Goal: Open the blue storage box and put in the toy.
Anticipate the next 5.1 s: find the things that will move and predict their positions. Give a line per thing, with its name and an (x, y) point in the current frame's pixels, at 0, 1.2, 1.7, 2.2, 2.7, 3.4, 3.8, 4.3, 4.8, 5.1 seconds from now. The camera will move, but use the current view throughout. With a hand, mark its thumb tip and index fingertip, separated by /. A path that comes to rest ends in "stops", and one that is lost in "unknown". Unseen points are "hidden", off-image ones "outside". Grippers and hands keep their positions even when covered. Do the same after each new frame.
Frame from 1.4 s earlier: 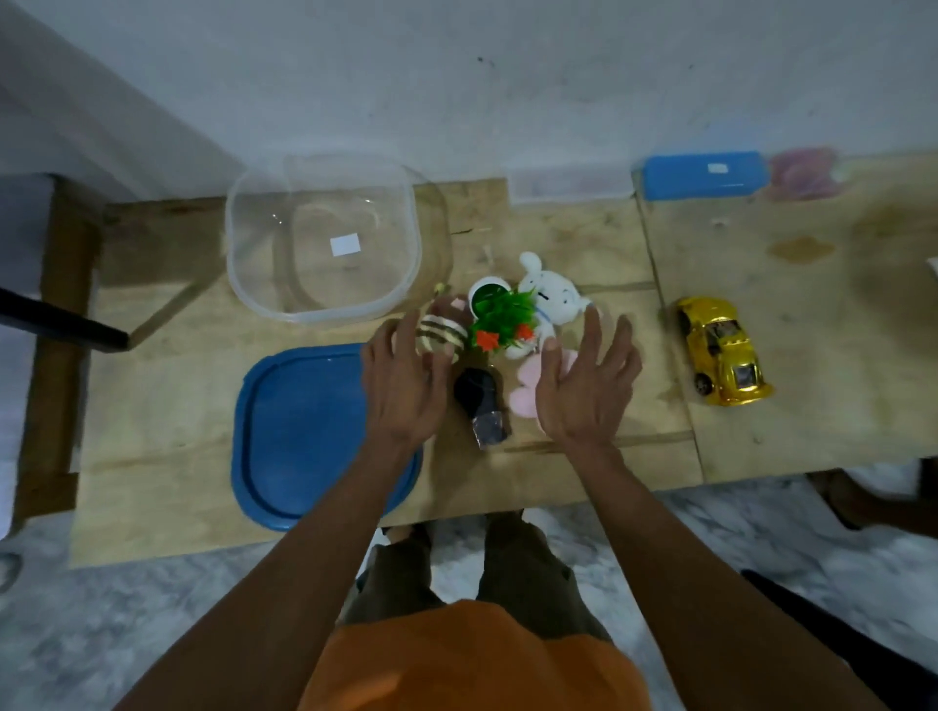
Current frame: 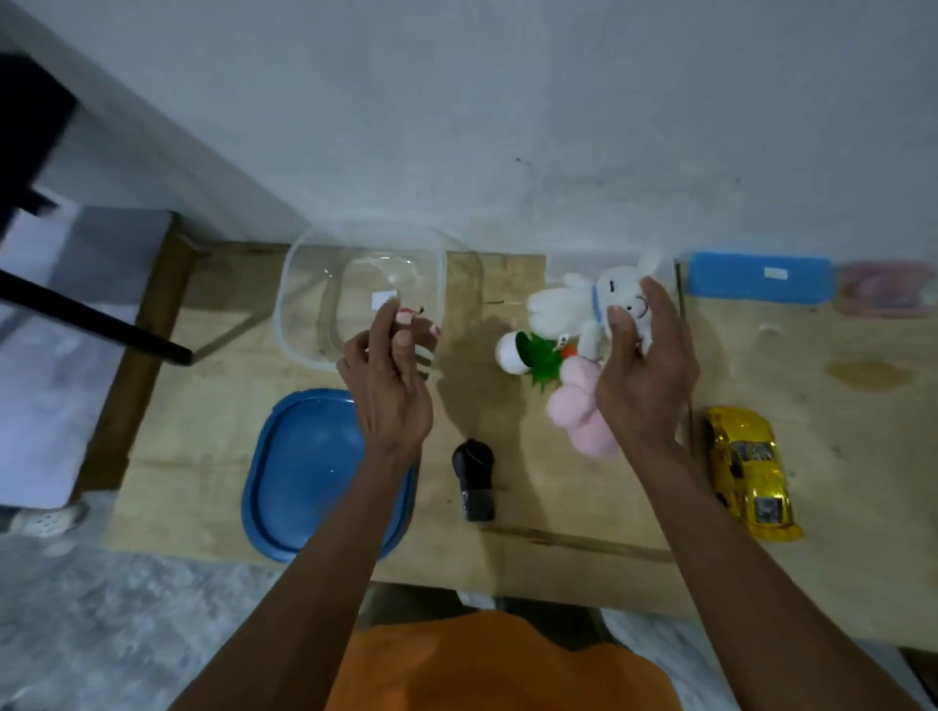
striped bee plush: (412, 340) (345, 295) (337, 292) stops
white dog plush: (601, 305) (399, 268) (412, 274) stops
pink flower plush: (588, 406) (382, 322) (381, 337) stops
artificial plant in white pot: (536, 356) (536, 356) (522, 366) (546, 399) (438, 283) (358, 273) (358, 284) (371, 290) stops
small black object: (475, 478) (475, 478) (475, 478) (471, 462) (331, 343) (323, 291) (325, 308) (327, 327) stops
blue storage box lid: (325, 475) (325, 475) (325, 475) (325, 475) (325, 475) (325, 475) (325, 475) (325, 475) (330, 479) (314, 503)
left hand: (396, 334)/(393, 307) (344, 265)/(342, 259) (464, 415)/(454, 393) (495, 462)/(476, 435) (356, 337)/(326, 310) (329, 281)/(329, 269) (330, 291)/(326, 267) (269, 362)/(258, 334) (271, 476)/(254, 447) (248, 492)/(235, 459)
right hand: (622, 314)/(646, 287) (406, 272)/(417, 272) (500, 372)/(508, 340) (524, 391)/(543, 361) (424, 263)/(451, 239) (349, 256)/(361, 230) (362, 257)/(368, 233) (382, 342)/(393, 313) (382, 478)/(410, 445) (365, 501)/(404, 469)

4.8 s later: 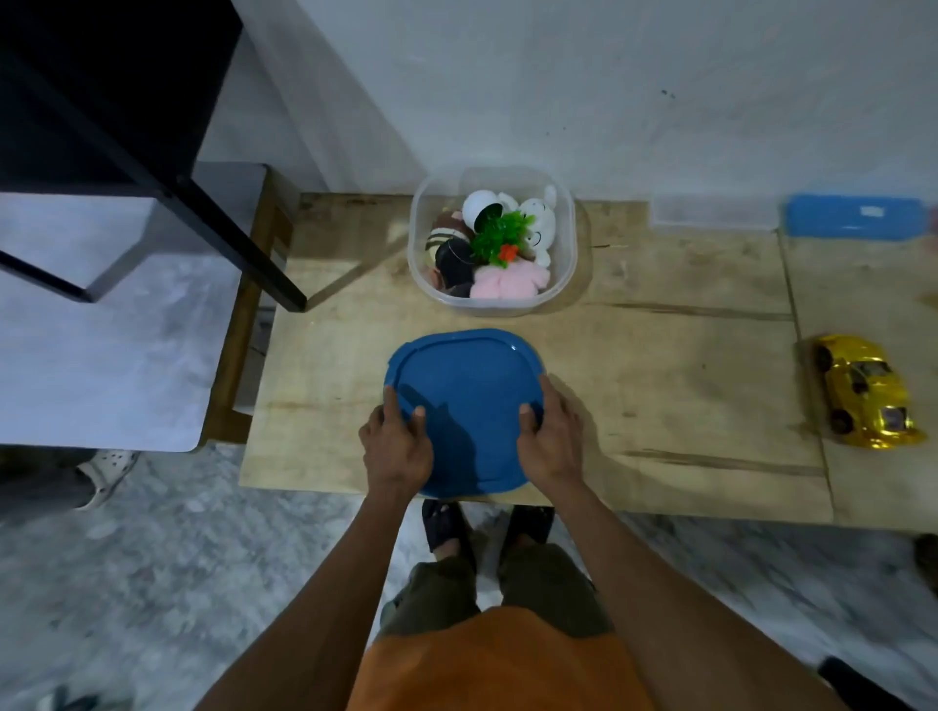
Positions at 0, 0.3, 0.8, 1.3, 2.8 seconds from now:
blue storage box lid: (467, 410) (465, 429) (492, 265) (492, 229) (489, 230)
left hand: (416, 407)/(389, 383) (402, 419)/(377, 392) (445, 258)/(404, 239) (458, 220)/(415, 213) (481, 224)/(446, 180)
right hand: (526, 405)/(545, 375) (526, 420)/(556, 391) (550, 255)/(601, 227) (540, 219)/(582, 195) (501, 220)/(540, 180)

